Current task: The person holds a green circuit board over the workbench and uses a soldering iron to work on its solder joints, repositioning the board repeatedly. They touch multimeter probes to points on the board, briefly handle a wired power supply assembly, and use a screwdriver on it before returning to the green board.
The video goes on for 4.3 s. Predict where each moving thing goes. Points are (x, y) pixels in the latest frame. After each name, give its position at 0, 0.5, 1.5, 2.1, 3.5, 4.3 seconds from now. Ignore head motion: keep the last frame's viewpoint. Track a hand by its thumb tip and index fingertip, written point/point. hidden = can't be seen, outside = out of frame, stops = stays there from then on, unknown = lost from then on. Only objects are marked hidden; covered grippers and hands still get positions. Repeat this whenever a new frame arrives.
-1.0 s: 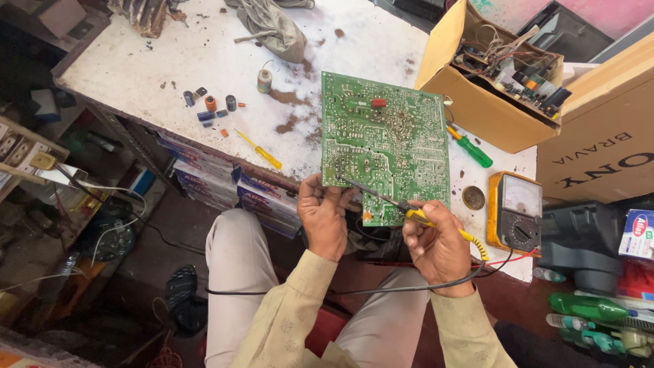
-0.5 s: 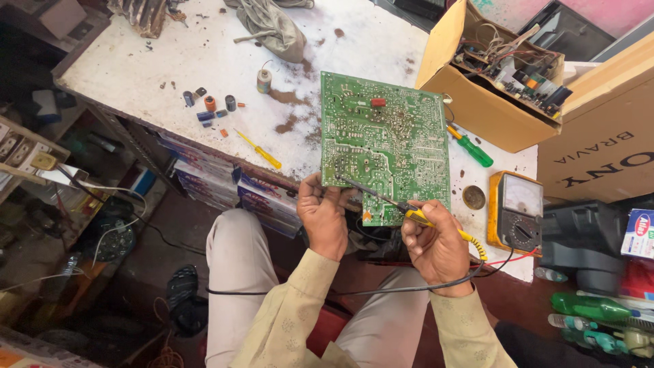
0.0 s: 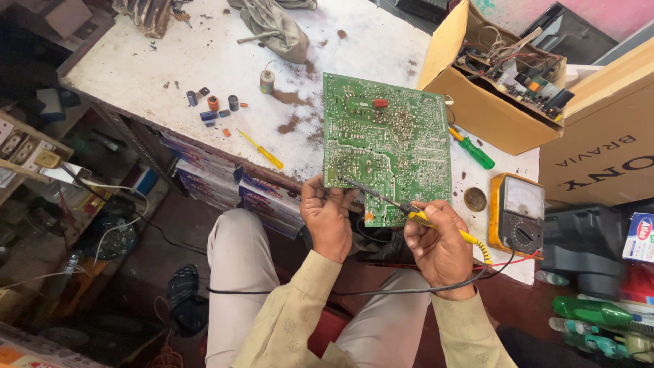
yellow-handled soldering iron: (417, 215) (417, 215) (416, 214) (451, 227) (508, 301) (502, 303)
small black rectangular electronic component: hidden hidden hidden (327, 190) (147, 88) (177, 105)
left hand: (336, 178)/(327, 172) (337, 177)/(331, 169) (334, 177)/(328, 171) (324, 195)/(319, 194) (164, 91)/(165, 79) (308, 194)/(314, 180)
right hand: (433, 209)/(418, 207) (433, 209)/(418, 207) (434, 210)/(418, 207) (471, 226)/(453, 219) (526, 312)/(510, 298) (520, 309)/(502, 301)

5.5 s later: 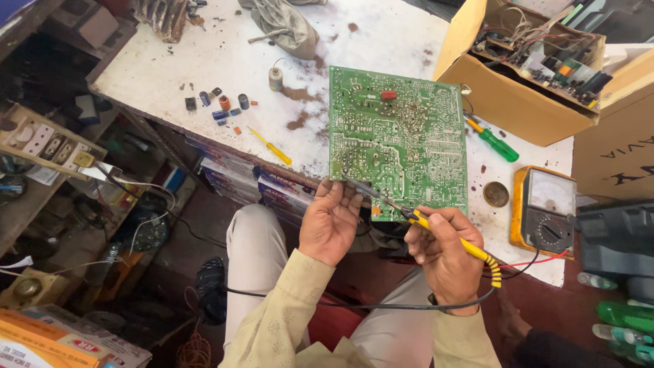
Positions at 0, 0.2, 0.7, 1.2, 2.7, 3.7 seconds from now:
yellow-handled soldering iron: (419, 219) (417, 219) (400, 232) (398, 233) (408, 229) (420, 233)
left hand: (336, 186)/(331, 179) (336, 185)/(333, 178) (329, 182)/(330, 174) (328, 182)/(333, 180) (325, 183)/(331, 186) (314, 193)/(317, 191)
right hand: (439, 218)/(424, 211) (436, 216)/(421, 212) (416, 229)/(406, 229) (415, 227)/(404, 230) (426, 225)/(413, 229) (437, 234)/(426, 227)

